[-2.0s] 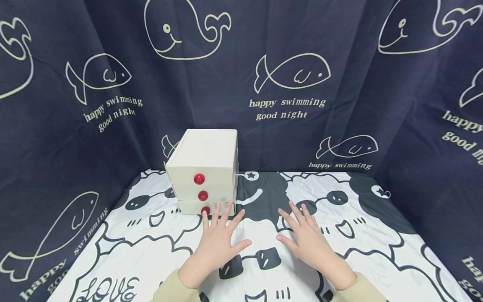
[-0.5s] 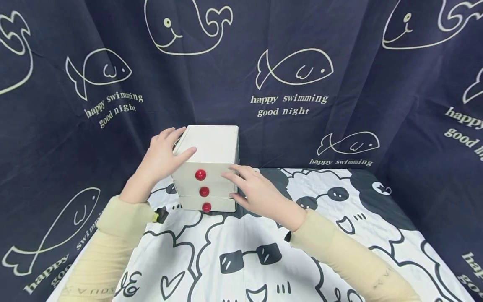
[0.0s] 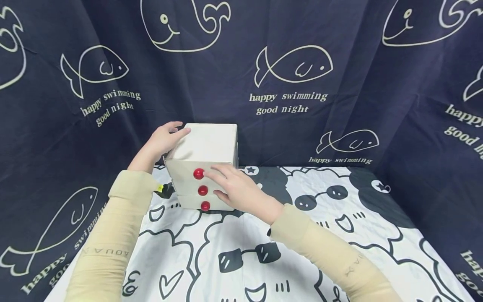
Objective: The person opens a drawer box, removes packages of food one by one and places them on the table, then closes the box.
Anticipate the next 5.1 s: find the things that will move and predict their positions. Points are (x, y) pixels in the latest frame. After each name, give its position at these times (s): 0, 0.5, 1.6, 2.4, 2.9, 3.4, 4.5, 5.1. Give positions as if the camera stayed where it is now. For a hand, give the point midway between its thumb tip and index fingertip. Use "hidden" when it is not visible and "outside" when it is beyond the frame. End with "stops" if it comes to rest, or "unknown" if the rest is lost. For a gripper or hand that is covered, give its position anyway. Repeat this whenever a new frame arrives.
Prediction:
left hand: (188, 126) (182, 131) (181, 143) stops
right hand: (214, 182) (202, 181) (199, 174) (198, 175) (199, 175) (198, 176) (196, 181) (195, 188)

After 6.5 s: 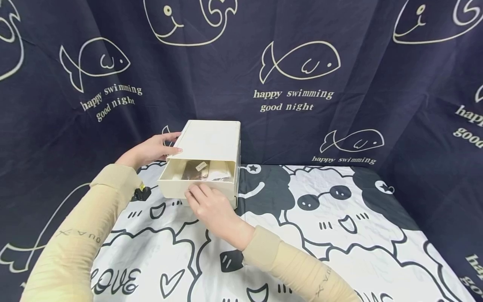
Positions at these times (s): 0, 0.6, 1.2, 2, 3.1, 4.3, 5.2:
clear plastic snack packet: (206, 172) (206, 172) (206, 172) (206, 172) (206, 172) (196, 180) (197, 180)
right hand: (193, 194) (190, 202) (189, 206) (198, 182) (206, 187) (196, 188) (197, 181)

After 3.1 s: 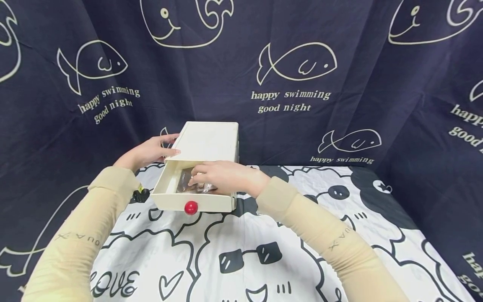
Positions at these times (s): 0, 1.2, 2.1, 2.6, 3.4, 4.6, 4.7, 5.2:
clear plastic snack packet: (196, 182) (194, 181) (194, 181) (192, 180) (188, 176) (197, 150) (201, 147) (222, 136)
right hand: (204, 188) (194, 190) (195, 183) (194, 178) (193, 170) (205, 145) (210, 141) (227, 130)

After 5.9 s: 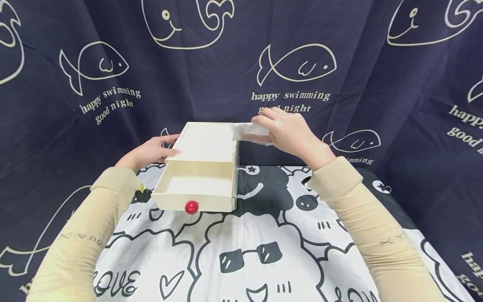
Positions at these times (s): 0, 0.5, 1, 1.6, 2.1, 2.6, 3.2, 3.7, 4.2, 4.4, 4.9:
clear plastic snack packet: (253, 133) (262, 138) (268, 145) (267, 158) (268, 163) (268, 167) (267, 169) (269, 171) (269, 172) (269, 173) (272, 175)
right hand: (264, 124) (276, 131) (281, 142) (280, 155) (279, 163) (278, 169) (276, 170) (279, 173) (276, 175) (276, 177) (277, 184)

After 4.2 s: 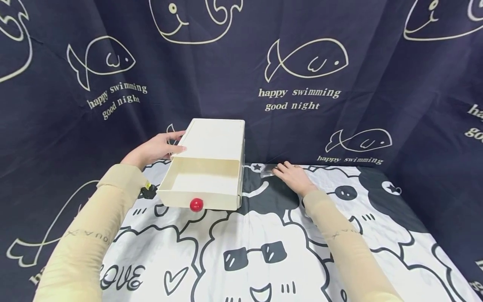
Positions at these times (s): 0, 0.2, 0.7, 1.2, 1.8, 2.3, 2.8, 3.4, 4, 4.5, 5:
right hand: (282, 173) (282, 176) (283, 183) (282, 185) (283, 190) (283, 183) (273, 170) (254, 171) (215, 194) (199, 206) (197, 210)

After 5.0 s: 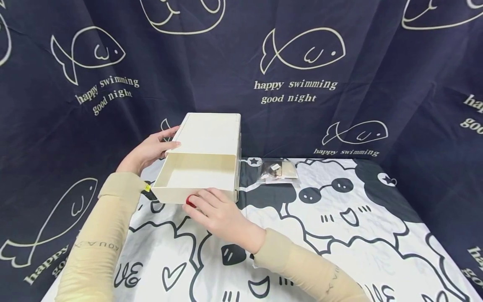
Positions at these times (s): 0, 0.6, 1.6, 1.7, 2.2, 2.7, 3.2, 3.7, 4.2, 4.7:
white top drawer with red knob: (195, 180) (195, 179) (196, 178) (196, 178) (197, 175) (199, 172) (200, 168) (201, 166) stops
right hand: (193, 206) (191, 204) (192, 199) (193, 198) (194, 193) (197, 185) (199, 175) (201, 172) (201, 170) (201, 167)

